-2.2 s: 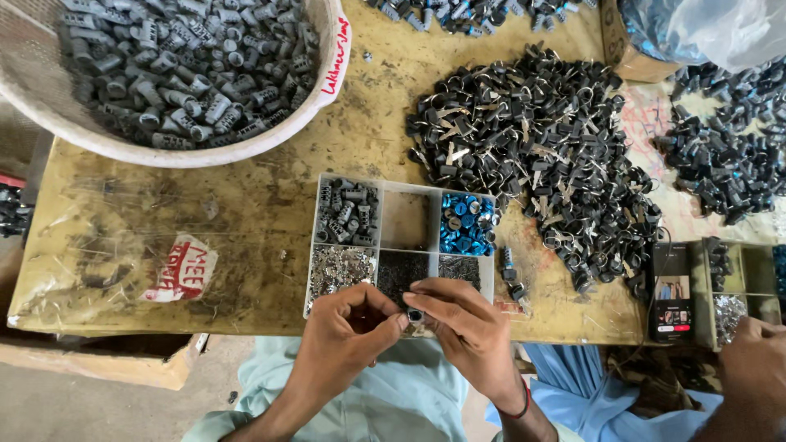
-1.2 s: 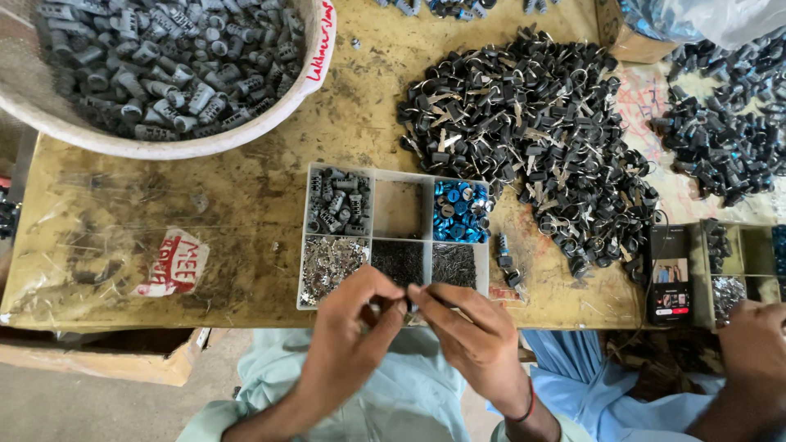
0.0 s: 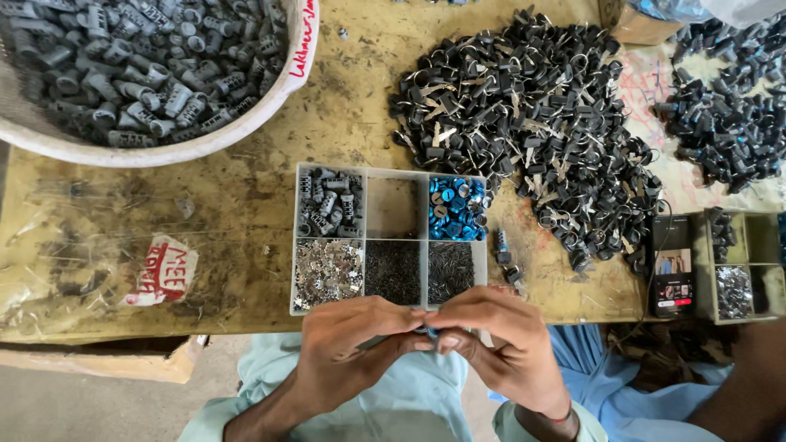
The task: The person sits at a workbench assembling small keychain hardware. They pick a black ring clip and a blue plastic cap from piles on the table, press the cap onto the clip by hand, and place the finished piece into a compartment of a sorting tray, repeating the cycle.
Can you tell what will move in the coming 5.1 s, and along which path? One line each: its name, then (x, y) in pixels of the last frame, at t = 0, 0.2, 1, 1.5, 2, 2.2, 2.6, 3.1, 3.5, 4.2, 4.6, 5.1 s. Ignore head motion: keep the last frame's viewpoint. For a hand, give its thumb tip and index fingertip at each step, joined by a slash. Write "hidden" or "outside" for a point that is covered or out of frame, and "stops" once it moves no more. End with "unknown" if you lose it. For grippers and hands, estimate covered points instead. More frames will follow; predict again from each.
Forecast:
grey slotted lock cylinder: (420, 330) (421, 334) (424, 353) (432, 356) (422, 341) (429, 391) (433, 356) (420, 368) (427, 366) (423, 361) (403, 366) (428, 323)
blue metallic cap: (431, 333) (440, 325) (471, 300) (441, 357) (428, 341) (435, 347) (448, 359) (446, 304) (436, 357) (426, 354) (431, 278) (443, 322)
left hand: (422, 340)/(418, 317) (425, 341)/(422, 320) (422, 364)/(424, 343) (433, 372)/(424, 347) (436, 357)/(428, 337) (434, 388)/(422, 374) (432, 372)/(421, 345) (418, 376)/(421, 355) (416, 368)/(416, 349) (415, 364)/(410, 349) (394, 361)/(400, 352) (417, 342)/(421, 330)
right hand: (444, 338)/(437, 321) (433, 340)/(425, 323) (480, 308)/(480, 280) (446, 354)/(447, 337) (435, 347)/(440, 327) (475, 284)/(475, 266) (460, 354)/(459, 340) (455, 299)/(447, 287) (447, 356)/(448, 343) (437, 353)/(440, 341) (440, 279)/(434, 264) (451, 330)/(448, 306)

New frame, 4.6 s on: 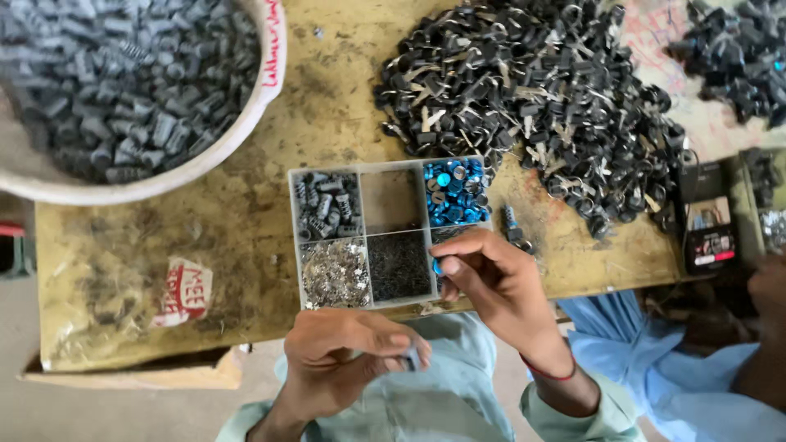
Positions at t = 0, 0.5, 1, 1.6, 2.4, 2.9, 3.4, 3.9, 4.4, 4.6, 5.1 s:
grey slotted lock cylinder: (411, 359) (434, 313) (424, 319) (413, 315) hidden hidden hidden hidden hidden (424, 322) hidden
blue metallic cap: (437, 266) (451, 309) (432, 318) (421, 313) (421, 315) (442, 324) (437, 331) (437, 339) (437, 334) (440, 323) (435, 328)
ring of black-headed keys with a lock cylinder: (516, 235) (516, 235) (516, 235) (516, 235) (444, 292) (491, 292) (455, 305) (454, 315) (452, 313) (460, 296) (438, 311)
left hand: (403, 354)/(405, 345) (426, 333)/(426, 321) (414, 341)/(420, 323) (423, 319)/(416, 296) (415, 319)/(415, 300) (436, 333)/(434, 311) (436, 342)/(429, 321) (437, 356)/(431, 328) (438, 350)/(435, 322) (440, 338)/(433, 290) (431, 339)/(429, 328)
right hand: (447, 266)/(438, 252) (461, 316)/(454, 292) (440, 324)/(439, 291) (534, 258)/(533, 234) (435, 324)/(475, 304) (483, 324)/(527, 307) (450, 339)/(475, 314) (454, 343)/(462, 319) (458, 329)/(459, 317) (469, 328)/(496, 302) (463, 330)/(464, 310)

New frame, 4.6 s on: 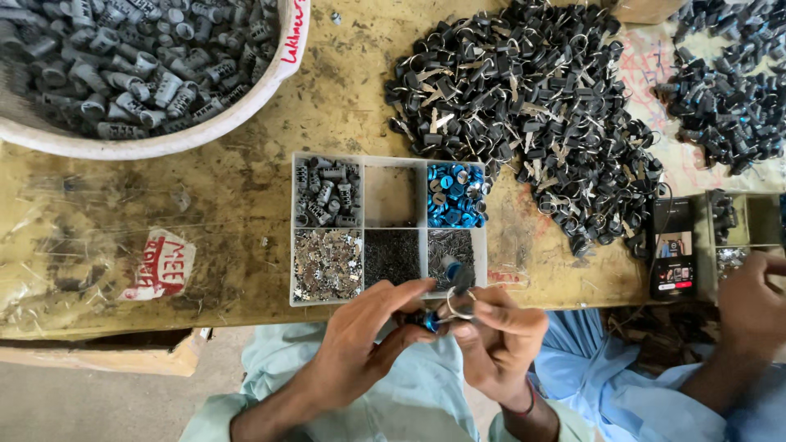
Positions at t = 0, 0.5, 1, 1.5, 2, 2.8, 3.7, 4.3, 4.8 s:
blue metallic cap: (431, 322) (425, 326) (427, 326) (426, 318) (419, 315) (421, 326) (409, 315) hidden hidden
ring of black-headed keys with a lock cylinder: (458, 296) (440, 308) (440, 307) (445, 300) (427, 288) (490, 297) (428, 285) (430, 64) hidden
left hand: (429, 337)/(428, 288) (421, 337)/(419, 326) (420, 335)/(424, 326) (415, 327)/(423, 310) (408, 318)/(416, 319) (412, 333)/(425, 313) (404, 323)/(411, 306) (374, 317)/(382, 336) (335, 281)/(337, 271)
right hand: (455, 330)/(486, 307) (451, 331)/(457, 310) (448, 328)/(451, 308) (442, 328)/(461, 300) (410, 337)/(451, 288) (495, 332)/(521, 308) (400, 344)/(432, 301) (474, 215)/(532, 146) (394, 283)/(400, 274)

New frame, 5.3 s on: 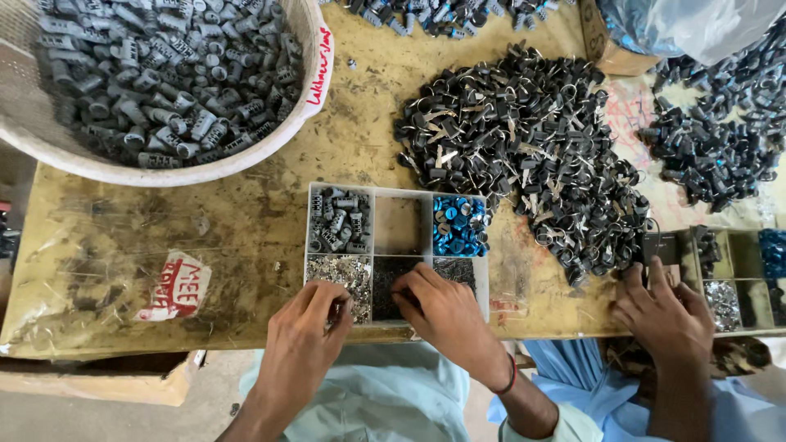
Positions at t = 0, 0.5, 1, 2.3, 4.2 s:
tiny silver metal plate: hidden (346, 299) hidden hidden (391, 320)
left hand: (348, 310)/(340, 300) (341, 304)/(344, 289) (338, 306)/(339, 290) (377, 300)/(378, 282) (390, 321)/(387, 321)
right hand: (397, 300)/(402, 293) (407, 289)/(410, 280) (410, 287)/(414, 280) (421, 289)/(413, 289) (729, 277)/outside

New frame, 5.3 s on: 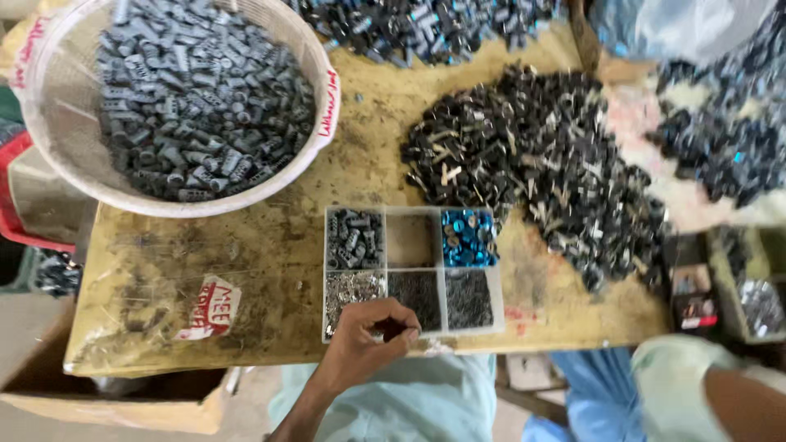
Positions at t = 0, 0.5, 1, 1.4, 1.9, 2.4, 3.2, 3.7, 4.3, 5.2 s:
tiny silver metal plate: (418, 331) (419, 330) (422, 326) (424, 322) (427, 318) (426, 319) (442, 313) (440, 313) (438, 313) (438, 336)
left hand: (413, 332)/(413, 329) (416, 330)/(412, 330) (417, 323)/(413, 326) (421, 314)/(418, 316) (421, 322)/(424, 325) (419, 319)/(425, 322) (438, 318)/(441, 318) (436, 332)/(432, 321) (430, 315)/(436, 315) (429, 338)/(434, 335)

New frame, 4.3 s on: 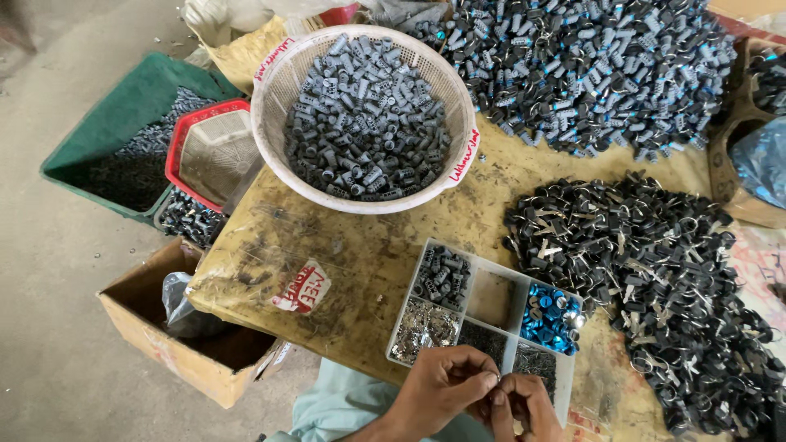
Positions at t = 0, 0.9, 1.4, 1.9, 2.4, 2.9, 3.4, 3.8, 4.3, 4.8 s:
grey slotted lock cylinder: hidden hidden hidden hidden hidden hidden (497, 342) (484, 391) (483, 398) (497, 398)
tiny silver metal plate: (497, 379) (493, 401) (486, 399) (477, 394) (465, 379) (470, 366) (460, 364) (474, 394) hidden hidden
left hand: (489, 377)/(493, 381) (484, 398)/(489, 398) (480, 396)/(485, 402) (472, 399)/(475, 400) (462, 379)/(465, 386) (461, 365)/(464, 370) (453, 362)/(460, 366) (470, 393)/(466, 397) (472, 397)/(465, 401) (486, 392)/(478, 397)
right hand: (501, 395)/(506, 391) (495, 416)/(508, 406) (497, 409)/(496, 400) (498, 416)/(488, 402) (494, 352)/(493, 333) (488, 325)/(487, 314) (501, 342)/(503, 324) (486, 400)/(491, 374) (504, 416)/(490, 384) (512, 409)/(502, 381)

